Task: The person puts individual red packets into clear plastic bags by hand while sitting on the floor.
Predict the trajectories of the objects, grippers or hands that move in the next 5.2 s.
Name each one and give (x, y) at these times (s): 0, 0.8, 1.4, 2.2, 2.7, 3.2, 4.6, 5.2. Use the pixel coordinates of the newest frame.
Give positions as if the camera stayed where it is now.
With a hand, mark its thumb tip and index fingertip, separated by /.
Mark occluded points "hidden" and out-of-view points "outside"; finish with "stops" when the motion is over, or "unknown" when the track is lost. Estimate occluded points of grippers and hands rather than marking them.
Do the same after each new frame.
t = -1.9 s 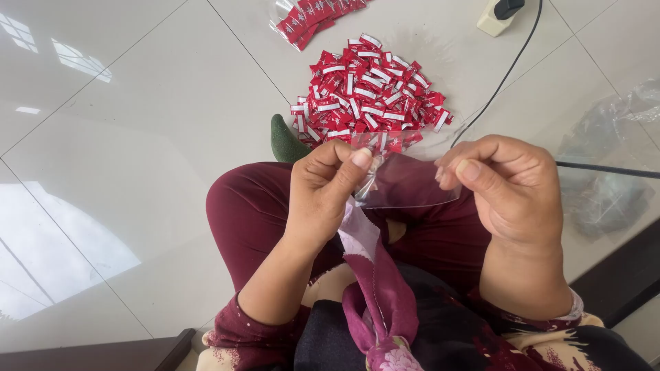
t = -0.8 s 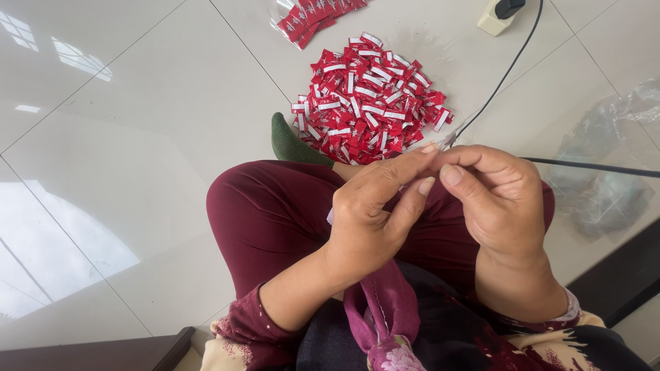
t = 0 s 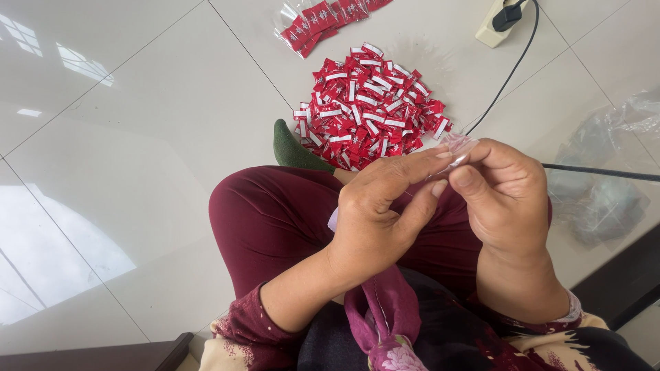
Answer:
small clear plastic bag: (438, 165) (444, 193) (410, 185) (413, 162) (417, 159) (414, 155) (425, 186) (427, 205)
left hand: (442, 185)/(448, 159) (428, 173)/(440, 168) (387, 147)/(388, 145) (374, 149)/(377, 172) (381, 156)/(378, 157) (371, 147)/(375, 185) (406, 167)/(402, 170) (418, 183)/(412, 183)
right hand: (456, 170)/(448, 171) (465, 160)/(473, 159) (419, 190)/(430, 183) (489, 159)/(476, 158) (486, 153)/(474, 155) (479, 154)/(469, 154) (439, 169)/(442, 154) (428, 186)/(433, 178)

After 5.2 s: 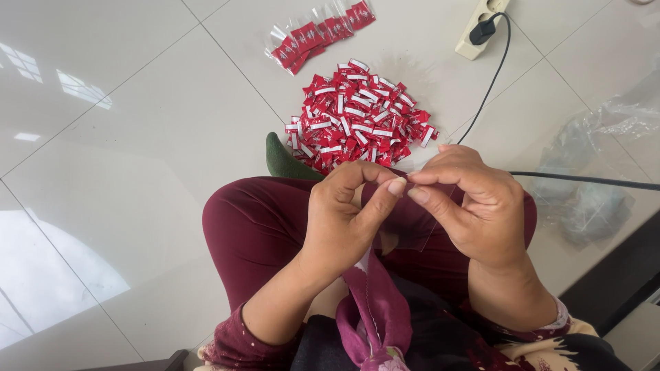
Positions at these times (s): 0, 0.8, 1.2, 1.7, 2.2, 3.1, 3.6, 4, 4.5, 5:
small clear plastic bag: (410, 206) (399, 190) (382, 181) (385, 187) (378, 177) (399, 175) (392, 160) (406, 182) (404, 173) (401, 186)
left hand: (400, 184)/(395, 185) (377, 188)/(370, 188) (356, 176)/(353, 178) (350, 175)/(352, 181) (340, 172)/(347, 180) (364, 189)/(369, 184) (387, 199)/(389, 183) (406, 204)/(399, 167) (403, 203)/(394, 161) (377, 180)/(389, 167)
right hand: (411, 188)/(415, 180) (424, 170)/(426, 165) (413, 173)/(417, 153) (406, 181)/(410, 167) (436, 174)/(430, 190) (456, 149)/(443, 172) (428, 155)/(422, 168) (421, 177)/(413, 184) (415, 176)/(411, 173) (396, 177)/(416, 149)

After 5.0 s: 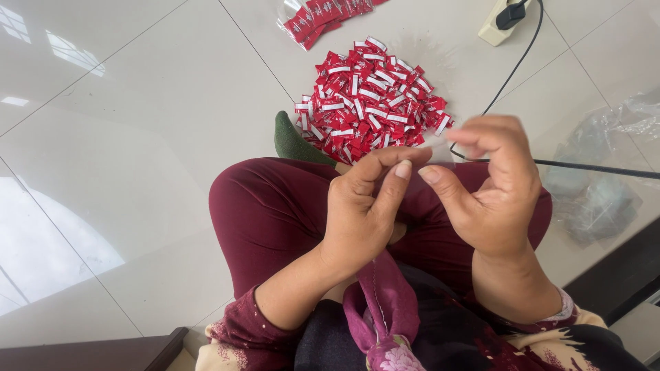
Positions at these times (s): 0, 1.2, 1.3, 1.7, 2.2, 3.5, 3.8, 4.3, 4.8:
small clear plastic bag: (431, 173) (420, 162) (421, 158) (410, 139) (410, 144) (416, 131) (420, 141) (428, 174) (429, 191)
left hand: (406, 166)/(418, 152) (376, 159)/(377, 158) (372, 159)/(374, 157) (357, 152)/(365, 123) (367, 153)/(368, 128) (364, 132)/(367, 127) (371, 145)/(372, 138) (393, 159)/(399, 150) (410, 167)/(406, 172)
right hand: (426, 163)/(451, 135) (449, 159)/(478, 118) (450, 157)/(478, 118) (452, 147)/(472, 114) (452, 148)/(471, 110) (453, 142)/(468, 103) (457, 150)/(472, 110) (446, 154)/(464, 111) (435, 165)/(433, 154)

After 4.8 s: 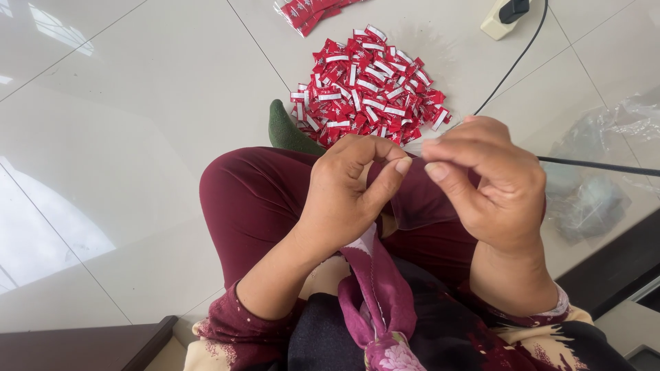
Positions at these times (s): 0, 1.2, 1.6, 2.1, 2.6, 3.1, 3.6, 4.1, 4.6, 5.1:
small clear plastic bag: (423, 188) (418, 173) (410, 151) (432, 131) (435, 144) (425, 151) (418, 162) (403, 160) (407, 153) (412, 141)
left hand: (404, 163)/(401, 167) (390, 170)/(391, 146) (356, 137)/(353, 111) (420, 167)/(425, 130) (420, 168)/(421, 132) (431, 179)/(417, 132) (398, 159)/(408, 140) (355, 135)/(374, 143) (363, 139)/(368, 149) (350, 138)/(348, 129)
right hand: (431, 161)/(429, 150) (454, 141)/(449, 142) (450, 145)/(446, 145) (434, 153)/(432, 144) (431, 159)/(424, 151) (427, 157)/(417, 156) (418, 164)/(430, 146) (457, 155)/(445, 155) (468, 153)/(456, 151) (462, 141)/(454, 143)

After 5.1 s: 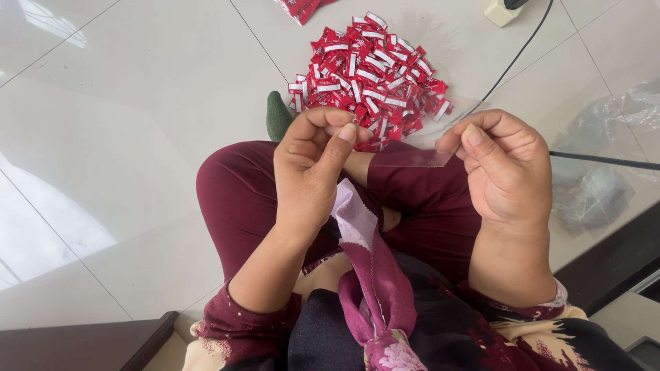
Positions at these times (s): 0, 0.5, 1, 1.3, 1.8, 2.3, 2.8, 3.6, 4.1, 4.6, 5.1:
small clear plastic bag: (415, 132) (408, 128) (433, 134) (438, 134) (437, 114) (411, 112) (412, 164) (405, 169) (408, 166) (432, 162) (450, 188)
left hand: (350, 130)/(348, 120) (404, 162)/(409, 135) (424, 169)/(422, 131) (429, 172)/(428, 136) (429, 176)/(441, 139) (424, 170)/(429, 133) (403, 150)/(402, 144) (398, 145)/(391, 132) (411, 159)/(407, 139) (402, 163)/(417, 144) (440, 250)/(370, 125)
right hand: (467, 132)/(458, 134) (451, 133)/(447, 134) (438, 150)/(438, 146) (438, 153)/(435, 151) (435, 153)/(446, 139) (442, 135)/(436, 133) (417, 158)/(415, 164) (419, 162)/(424, 167) (403, 164)/(417, 170) (425, 169)/(436, 177) (493, 225)/(471, 231)

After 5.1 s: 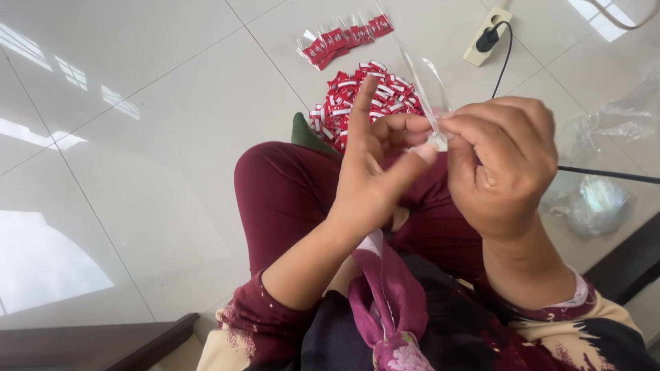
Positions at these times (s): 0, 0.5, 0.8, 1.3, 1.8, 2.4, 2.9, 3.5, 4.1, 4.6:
small clear plastic bag: (427, 98) (423, 162) (398, 145) (414, 157) (405, 169) (409, 172) (407, 170) (409, 166) (404, 97) (390, 84)
left hand: (428, 152)/(373, 79) (379, 128)/(376, 61) (376, 144)/(340, 65) (402, 164)/(311, 81) (383, 156)/(302, 104) (361, 146)/(365, 104) (347, 163)/(370, 91) (365, 138)/(379, 85) (366, 68)/(380, 50) (354, 63)/(369, 51)
right hand: (456, 109)/(444, 123) (438, 173)/(470, 182) (429, 177)/(468, 167) (440, 182)/(457, 154) (444, 191)/(421, 157) (445, 199)/(409, 157) (485, 189)/(408, 150) (482, 185)/(396, 140) (456, 90)/(391, 81) (433, 66)/(379, 70)

